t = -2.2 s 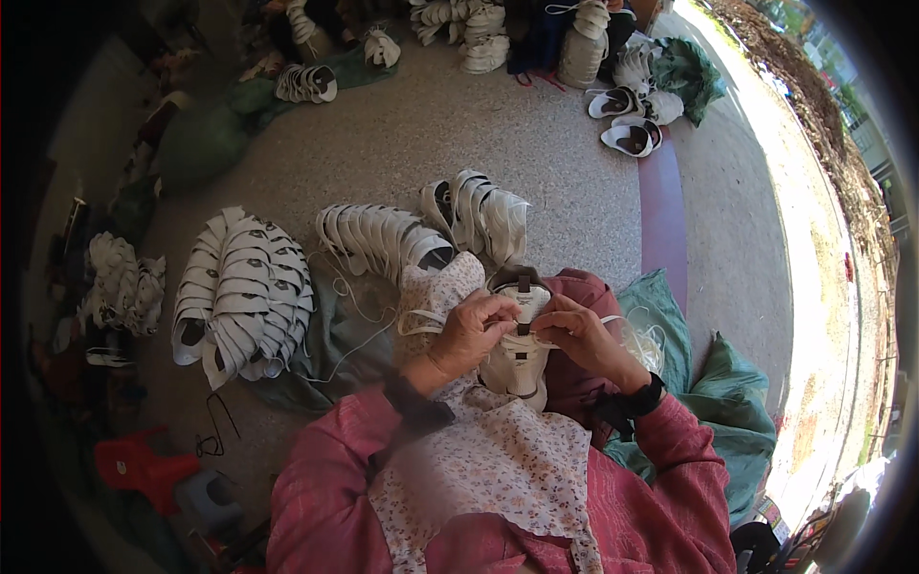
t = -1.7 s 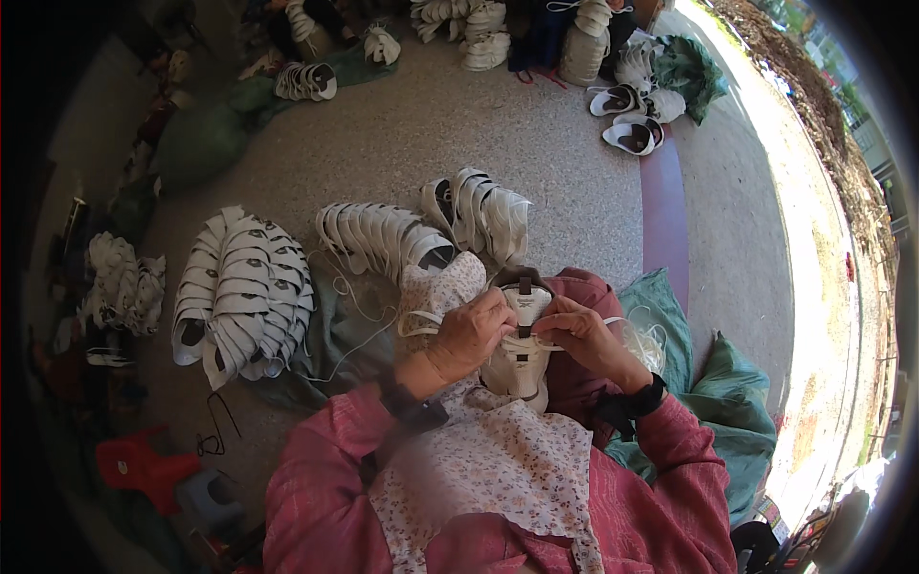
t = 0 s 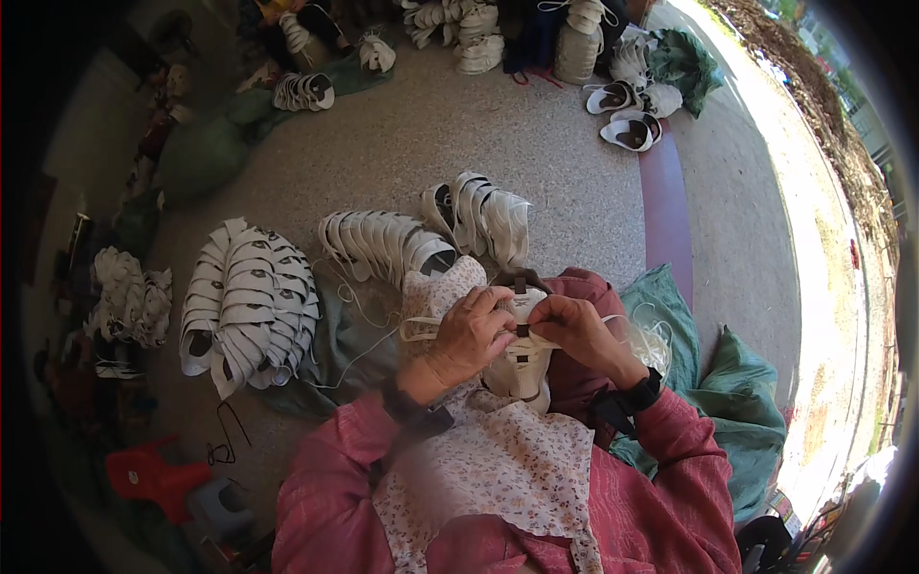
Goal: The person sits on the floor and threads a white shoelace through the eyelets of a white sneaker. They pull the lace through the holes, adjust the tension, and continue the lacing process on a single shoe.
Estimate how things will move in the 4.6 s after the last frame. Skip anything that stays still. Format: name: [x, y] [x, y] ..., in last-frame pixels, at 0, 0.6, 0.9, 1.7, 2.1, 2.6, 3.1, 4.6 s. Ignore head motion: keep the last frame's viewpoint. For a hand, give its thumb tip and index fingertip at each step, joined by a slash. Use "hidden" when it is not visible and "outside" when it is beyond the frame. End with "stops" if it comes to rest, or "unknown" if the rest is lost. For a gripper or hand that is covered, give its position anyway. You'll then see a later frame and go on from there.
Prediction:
left hand: [510, 337]/[508, 326] [343, 273]/[338, 271] [239, 315]/[234, 311] [507, 340]/[503, 325] [511, 339]/[494, 333] [498, 338]/[478, 339] [502, 338]/[492, 329] [475, 342]/[495, 330]
right hand: [538, 330]/[534, 324] [657, 265]/[659, 262] [787, 287]/[789, 289] [547, 340]/[547, 334] [547, 334]/[546, 328] [568, 350]/[572, 355] [541, 336]/[542, 333] [550, 365]/[546, 356]

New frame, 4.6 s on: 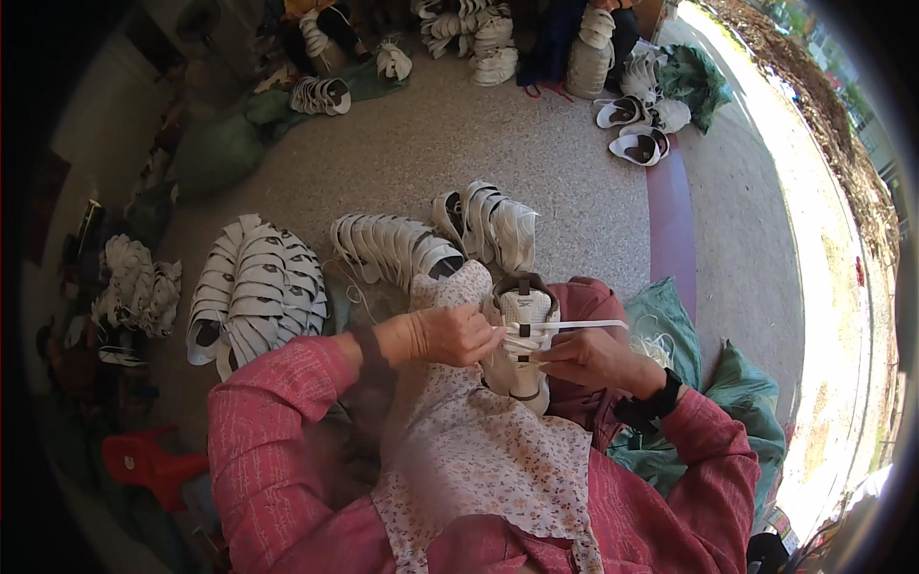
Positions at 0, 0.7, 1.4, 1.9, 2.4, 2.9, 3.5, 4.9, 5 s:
white shoelace: [528, 330] [518, 330] [519, 329] [524, 332] [547, 329] [549, 334] [556, 338] [500, 328] [498, 328]
left hand: [479, 341]/[498, 329] [411, 295]/[422, 275] [295, 317]/[294, 297] [399, 310]/[397, 293] [538, 314]/[539, 308] [540, 329]/[542, 319] [539, 330]/[540, 323] [403, 309]/[420, 304] [391, 307]/[407, 302]
right hand: [551, 366]/[547, 358] [594, 312]/[581, 311] [704, 344]/[698, 334] [703, 353]/[694, 349] [577, 323]/[573, 321] [561, 337]/[557, 337] [561, 330]/[562, 313] [542, 312]/[546, 306] [543, 308]/[547, 304]

